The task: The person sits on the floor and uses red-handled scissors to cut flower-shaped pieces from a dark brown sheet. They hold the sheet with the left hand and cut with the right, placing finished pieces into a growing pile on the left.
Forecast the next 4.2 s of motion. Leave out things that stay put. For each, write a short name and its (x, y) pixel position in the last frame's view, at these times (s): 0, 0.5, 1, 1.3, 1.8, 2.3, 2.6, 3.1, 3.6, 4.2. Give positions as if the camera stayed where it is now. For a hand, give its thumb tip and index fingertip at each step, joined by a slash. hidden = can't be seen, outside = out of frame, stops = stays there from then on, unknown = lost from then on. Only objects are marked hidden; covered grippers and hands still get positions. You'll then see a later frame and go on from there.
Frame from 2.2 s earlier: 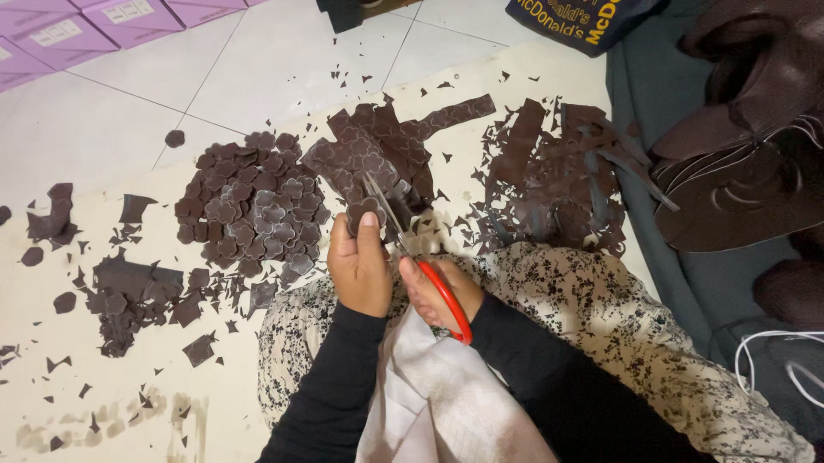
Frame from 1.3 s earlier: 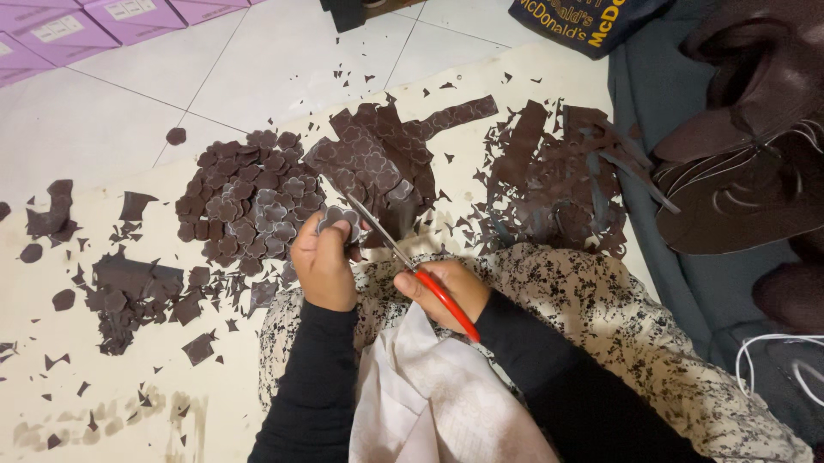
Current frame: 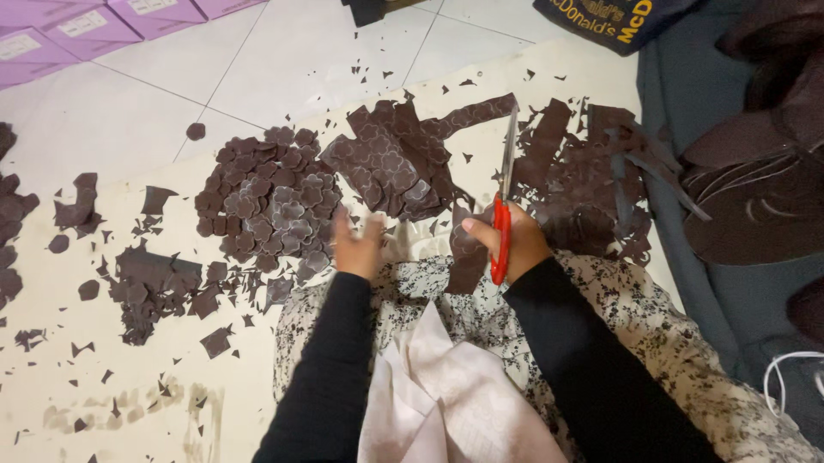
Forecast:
red-handled scissors: (503, 195) (524, 187) (450, 214) (459, 216) (463, 211) (500, 159) (534, 148) (529, 130) (411, 190) (396, 209)
brown strip with flower outlines: (465, 248) (449, 248) (416, 233) (417, 232) (422, 234) (417, 246) (404, 241) (415, 241) (404, 240) (401, 230)
left hand: (382, 210)/(341, 198) (451, 236)/(459, 234) (401, 220)/(407, 208) (390, 214)/(386, 208) (406, 216)/(405, 210) (407, 229)/(413, 215) (397, 230)/(405, 219) (407, 228)/(417, 216) (390, 220)/(397, 214) (396, 211)/(405, 203)
right hand: (469, 226)/(480, 226) (491, 201)/(487, 207) (421, 246)/(438, 238) (433, 245)/(444, 231) (439, 247)/(453, 239) (473, 171)/(501, 168) (503, 156)/(550, 157) (519, 140)/(541, 127) (402, 203)/(422, 187) (413, 230)/(415, 220)

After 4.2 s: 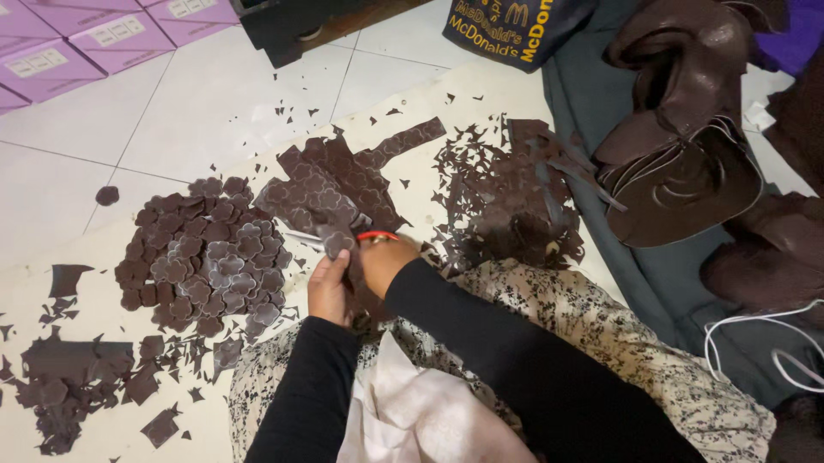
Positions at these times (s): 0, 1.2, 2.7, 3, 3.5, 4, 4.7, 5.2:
pile of brown offcut scraps: (507, 199) (501, 194) (489, 210) (493, 205) (491, 192) (495, 175) (503, 181) (503, 181)
right hand: (364, 261)/(364, 251) (477, 221)/(491, 191) (524, 175)/(544, 165) (528, 170)/(543, 166) (468, 267)/(467, 255) (475, 216)/(469, 201) (441, 253)/(426, 234) (400, 229)/(393, 218)

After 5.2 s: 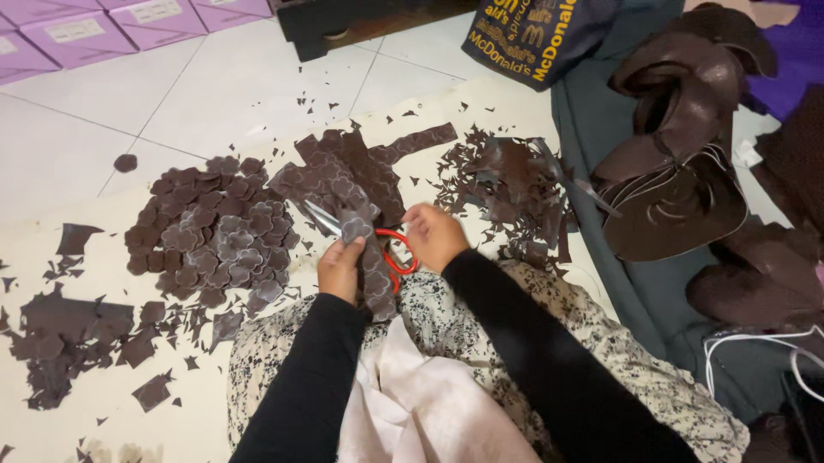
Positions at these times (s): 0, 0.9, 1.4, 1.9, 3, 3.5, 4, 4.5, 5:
red-handled scissors: (359, 237) (374, 234) (382, 203) (357, 216) (393, 211) (345, 225) (370, 224) (431, 203) (385, 212)
brown strip with flower outlines: (368, 257) (370, 256) (380, 232) (363, 242) (377, 240) (350, 252) (356, 253) (333, 241) (351, 238)
left hand: (363, 228)/(368, 221) (362, 235)/(375, 222) (380, 213)/(390, 205) (346, 220)/(358, 209) (365, 243)/(380, 225) (334, 237)/(351, 221) (337, 239)/(367, 212) (308, 226)/(319, 206) (333, 228)/(347, 214)
right hand: (406, 223)/(400, 212) (379, 259)/(379, 224) (400, 239)/(398, 209) (423, 214)/(401, 215) (399, 243)/(395, 228) (438, 216)/(429, 213) (409, 270)/(379, 248) (461, 225)/(416, 243) (374, 257)/(391, 242)

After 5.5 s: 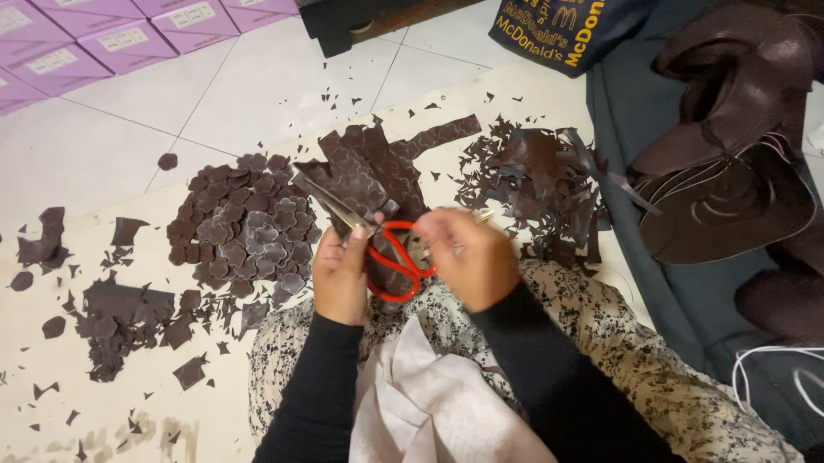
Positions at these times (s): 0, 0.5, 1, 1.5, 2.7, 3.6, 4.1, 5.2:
red-handled scissors: (364, 228) (357, 224) (370, 225) (386, 215) (436, 224) (415, 210) (405, 209) (418, 221)
brown strip with flower outlines: (360, 231) (349, 235) (345, 223) (332, 203) (366, 220) (381, 213) (378, 212) (373, 212)
left hand: (360, 228)/(367, 212) (353, 230)/(360, 214) (353, 227)/(351, 216) (325, 192)/(322, 180) (356, 196)/(359, 192) (408, 211)/(394, 195) (406, 214)/(397, 194) (394, 213)/(392, 202)
right hand: (425, 238)/(429, 220) (394, 294)/(369, 263) (385, 298)/(368, 273) (402, 281)/(378, 245) (473, 224)/(442, 281) (429, 249)/(444, 208) (439, 244)/(444, 242) (405, 272)/(403, 277)

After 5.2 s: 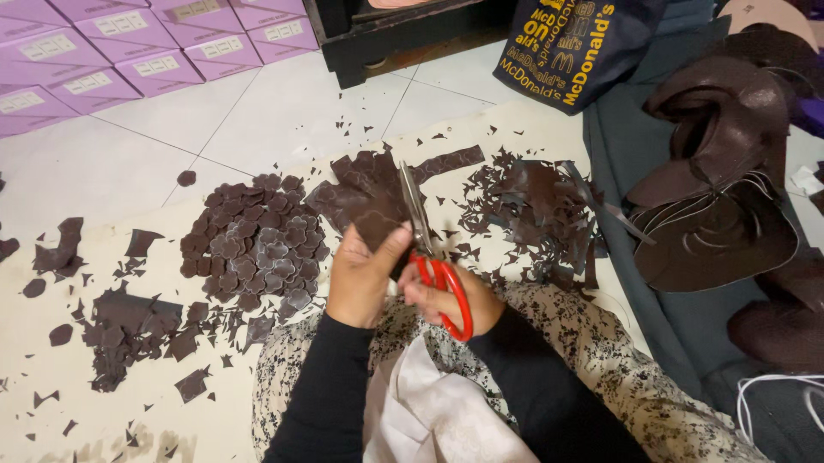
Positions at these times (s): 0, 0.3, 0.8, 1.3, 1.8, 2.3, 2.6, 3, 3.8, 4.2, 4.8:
red-handled scissors: (424, 242) (445, 239) (424, 260) (421, 259) (422, 258) (424, 265) (425, 266) (423, 267) (424, 257) (419, 256) (417, 264)
brown strip with flower outlines: (382, 231) (380, 256) (386, 252) (393, 257) (392, 259) (380, 263) (378, 264) (382, 272) (397, 264) (397, 265) (372, 261)
left hand: (402, 233)/(401, 223) (363, 220)/(368, 207) (378, 226)/(385, 221) (383, 225)/(392, 222) (380, 222)/(391, 218) (377, 227)/(385, 222) (374, 232)/(384, 226) (386, 243)/(394, 241) (389, 231)/(396, 226) (388, 229)/(395, 229) (374, 237)/(377, 236)
right hand: (410, 290)/(408, 295) (424, 275)/(430, 263) (420, 288)/(418, 292) (426, 277)/(422, 299) (423, 273)/(431, 301) (419, 283)/(433, 304) (420, 282)/(434, 303) (425, 287)/(432, 306) (422, 271)/(432, 296) (413, 271)/(425, 295) (412, 284)/(424, 306)

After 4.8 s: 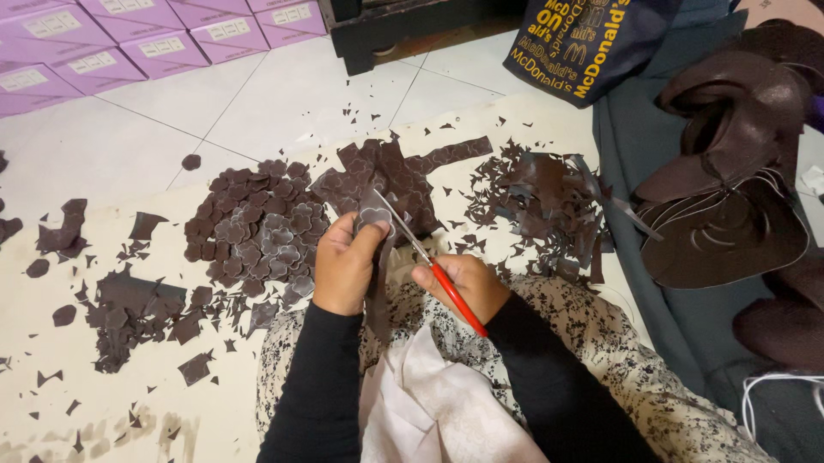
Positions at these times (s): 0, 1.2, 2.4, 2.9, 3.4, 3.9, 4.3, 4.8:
brown strip with flower outlines: (379, 250) (386, 232) (338, 244) stops
left hand: (381, 226)/(384, 225) (408, 236)/(442, 227) (372, 221)/(387, 224) (375, 222)/(388, 222) (375, 219)/(394, 219) (371, 220)/(384, 220) stops
right hand: (418, 273)/(429, 296) (411, 270)/(430, 264) (411, 263)/(419, 287) (409, 266)/(401, 275) (410, 267)/(419, 282) (407, 283)/(413, 269) (414, 268)/(411, 267) (406, 279)/(411, 274)

